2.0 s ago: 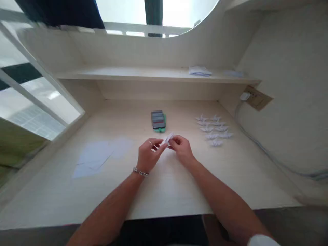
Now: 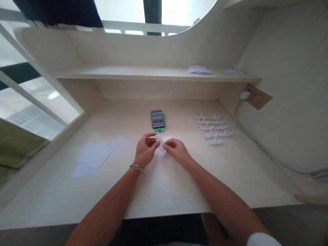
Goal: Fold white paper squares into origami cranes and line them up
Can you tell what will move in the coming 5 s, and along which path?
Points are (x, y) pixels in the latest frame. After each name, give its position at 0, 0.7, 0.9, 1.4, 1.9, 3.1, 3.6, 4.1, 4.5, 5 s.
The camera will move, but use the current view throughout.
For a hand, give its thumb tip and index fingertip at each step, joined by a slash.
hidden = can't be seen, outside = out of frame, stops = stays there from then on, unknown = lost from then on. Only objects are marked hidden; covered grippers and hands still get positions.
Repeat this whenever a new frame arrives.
left hand: (161, 142)/(157, 134) (165, 145)/(160, 142) (165, 144)/(160, 142) (165, 146)/(163, 144) (164, 147)/(163, 146) (162, 144)/(160, 143) (164, 147)/(163, 145) stops

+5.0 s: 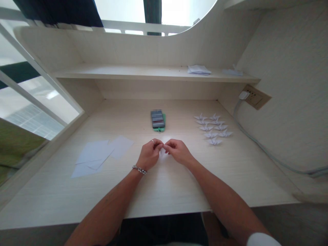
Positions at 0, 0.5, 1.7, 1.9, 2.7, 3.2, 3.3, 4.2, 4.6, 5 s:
white origami crane: (163, 149) (164, 145) (162, 140) (163, 139) (165, 141) (165, 142) stops
left hand: (163, 145)/(164, 146) (163, 145)/(163, 144) (164, 144)/(162, 143) (164, 143)/(161, 142) (165, 144)/(160, 140) (166, 145)/(161, 140) (166, 145)/(162, 139) (164, 144)/(163, 143) (165, 143)/(166, 143) (166, 144)/(167, 143)
right hand: (163, 146)/(164, 149) (163, 146)/(164, 146) (164, 147)/(165, 142) (164, 145)/(164, 142) (164, 143)/(167, 137) (165, 141)/(166, 143) (166, 141)/(167, 143) (166, 141)/(167, 142) stops

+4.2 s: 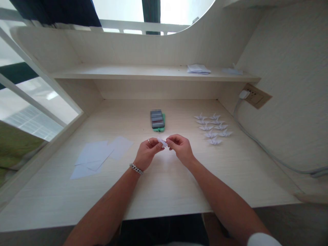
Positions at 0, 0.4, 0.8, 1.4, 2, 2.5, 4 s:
left hand: (163, 145)/(163, 144) (165, 144)/(166, 143) (166, 144)/(167, 144) (167, 145)/(166, 146) (166, 144)/(166, 146) (167, 148)/(166, 149) (164, 143)/(158, 139)
right hand: (165, 142)/(166, 142) (166, 144)/(164, 143) (165, 145)/(164, 143) (166, 145)/(164, 141) (166, 144)/(165, 143) (169, 147)/(165, 150) (165, 143)/(165, 146)

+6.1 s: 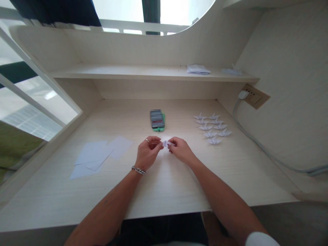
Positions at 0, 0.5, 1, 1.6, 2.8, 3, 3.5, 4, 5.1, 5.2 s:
white origami crane: (166, 143) (163, 145) (165, 146) (165, 141) (165, 139) (167, 138) (198, 137) (230, 140) stops
left hand: (163, 144)/(161, 141) (164, 146)/(163, 152) (166, 145)/(163, 151) (163, 143)/(161, 147) (164, 141)/(162, 149) (166, 142)/(164, 148) (167, 145)/(162, 155) (174, 155)/(170, 159) (170, 159)/(168, 162) (160, 160)/(159, 162)
right hand: (168, 145)/(167, 145) (166, 144)/(165, 146) (165, 145)/(168, 149) (169, 141)/(170, 145) (166, 142)/(166, 144) (170, 139)/(170, 142) (200, 137)/(199, 139) (232, 139)/(231, 140) (207, 155)/(205, 156) (185, 157)/(184, 158)

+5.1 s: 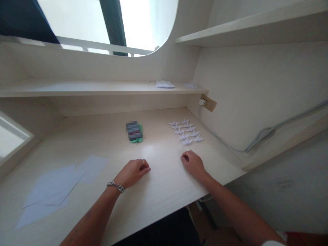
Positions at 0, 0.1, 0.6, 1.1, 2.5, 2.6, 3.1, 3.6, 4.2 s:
white paper square: (50, 184) (50, 184) (50, 184) hidden (158, 180) (157, 179) (156, 174) (154, 178) (155, 179)
left hand: (151, 168)/(150, 171) (141, 172)/(141, 174) (70, 176)/(61, 176) unknown
right hand: (184, 156)/(183, 157) (166, 163)/(165, 164) (142, 166)/(142, 167) (142, 167)/(142, 168) (168, 186)/(166, 174) (168, 193)/(165, 184) (166, 181)/(164, 182) (170, 188)/(161, 188) (167, 180)/(167, 174)

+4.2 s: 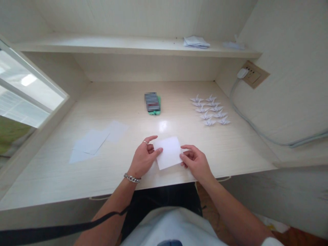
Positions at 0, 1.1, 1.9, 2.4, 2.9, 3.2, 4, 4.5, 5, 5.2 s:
white paper square: (169, 152) (175, 152) (175, 151) (176, 151) (176, 151) (176, 151) (176, 151) (176, 151) (176, 151) (173, 152)
left hand: (160, 149)/(157, 139) (168, 151)/(167, 151) (167, 147)/(161, 147) (168, 147)/(162, 148) (168, 147)/(162, 148) (168, 147)/(161, 148) (168, 147)/(162, 150) stops
right hand: (180, 155)/(181, 150) (183, 151)/(181, 154) (184, 148)/(187, 151) (184, 147)/(187, 151) (184, 147)/(187, 152) (185, 147)/(187, 152) (185, 147)/(187, 152) (185, 148)/(186, 152) (185, 148)/(188, 151) (179, 154)/(175, 152)

